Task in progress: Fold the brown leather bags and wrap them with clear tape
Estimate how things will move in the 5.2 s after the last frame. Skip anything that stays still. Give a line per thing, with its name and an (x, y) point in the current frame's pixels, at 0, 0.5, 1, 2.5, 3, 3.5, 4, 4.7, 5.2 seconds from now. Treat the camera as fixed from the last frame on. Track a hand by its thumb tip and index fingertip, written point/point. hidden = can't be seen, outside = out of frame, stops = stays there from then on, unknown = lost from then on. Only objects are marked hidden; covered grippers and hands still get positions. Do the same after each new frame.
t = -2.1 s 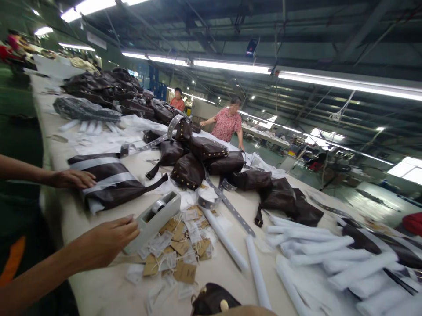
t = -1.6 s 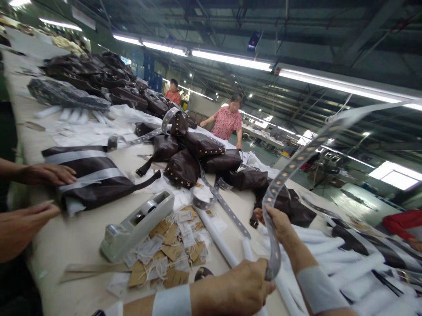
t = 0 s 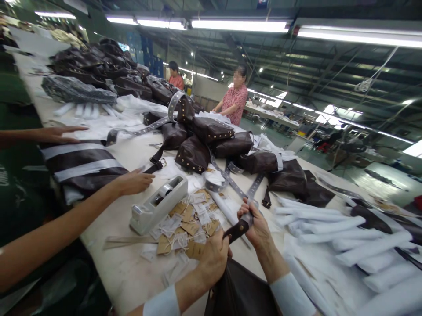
dark brown studded leather bag: (241, 293) (236, 300) (235, 301) outside outside outside outside outside (240, 312)
translucent strap sleeve: (254, 190) (249, 194) (249, 194) (248, 199) (246, 203) (253, 210) stops
left hand: (227, 235)/(231, 243) (227, 240)/(233, 243) (227, 242)/(233, 242) (235, 259)/(241, 265) (244, 283)/(252, 278) (241, 252)/(245, 254) (253, 260)/(252, 259) stops
right hand: (245, 199)/(244, 200) (240, 221)/(245, 216) (241, 231)/(236, 235) (246, 255)/(246, 263) (253, 260)/(253, 265) (251, 266)/(250, 262) (249, 265)/(248, 260) stops

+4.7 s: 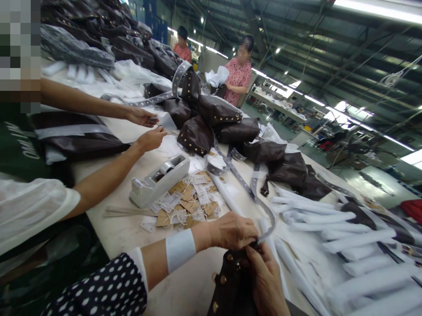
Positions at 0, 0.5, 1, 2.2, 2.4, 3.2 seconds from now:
dark brown studded leather bag: (233, 286) (234, 282) (236, 278) (234, 287) (230, 291) (223, 297)
translucent strap sleeve: (258, 198) (259, 195) (261, 197) (253, 200) (254, 202) (255, 207)
left hand: (251, 239)/(248, 241) (251, 238)/(250, 239) (250, 260)/(252, 255) (247, 258)/(252, 250) (243, 256)/(247, 234) (233, 271)/(226, 236)
right hand: (247, 244)/(245, 241) (246, 244)/(243, 241) (247, 248)/(245, 247) (251, 248)/(247, 242) (244, 254)/(239, 250) (235, 270)/(229, 274)

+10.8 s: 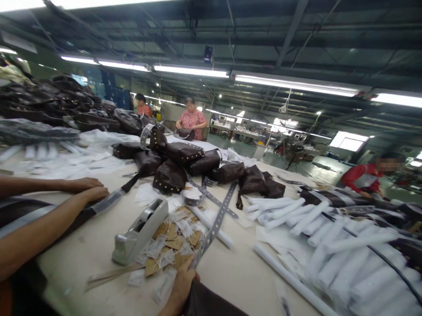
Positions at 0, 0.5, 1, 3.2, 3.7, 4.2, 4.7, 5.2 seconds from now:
dark brown studded leather bag: (214, 304) outside outside hidden outside stops
brown hang tag with string and small packet: hidden hidden hidden (174, 232) (187, 217) (229, 280) outside outside
left hand: (194, 273)/(201, 260) (194, 272)/(197, 260) (197, 268)/(193, 276) (181, 212)/(180, 216) (195, 201)/(190, 203) (247, 239)/(237, 241) (295, 300)/(279, 296) (293, 310)/(281, 307)

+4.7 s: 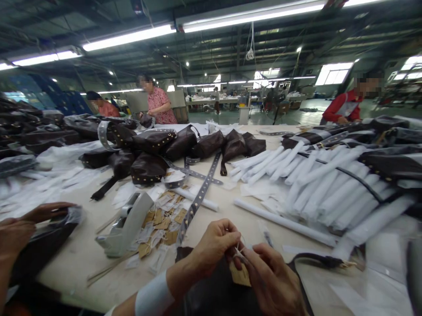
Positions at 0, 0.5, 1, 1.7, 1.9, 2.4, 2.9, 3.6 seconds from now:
brown hang tag with string and small packet: (240, 272) (241, 266) (253, 272) (245, 270) (256, 284) (255, 269) (262, 280) (297, 275)
left hand: (246, 236)/(238, 237) (249, 244)/(243, 245) (254, 258)/(246, 247) (247, 267)/(241, 252) (252, 277)/(246, 262) (260, 255)/(260, 242) (264, 252)/(277, 256) (301, 257)/(295, 262)
right hand: (255, 266)/(246, 253) (260, 271)/(244, 258) (264, 269)/(253, 261) (283, 268)/(274, 260) (289, 264)/(280, 256) (286, 257)/(276, 249) (284, 258)/(275, 250) (308, 270)/(296, 274)

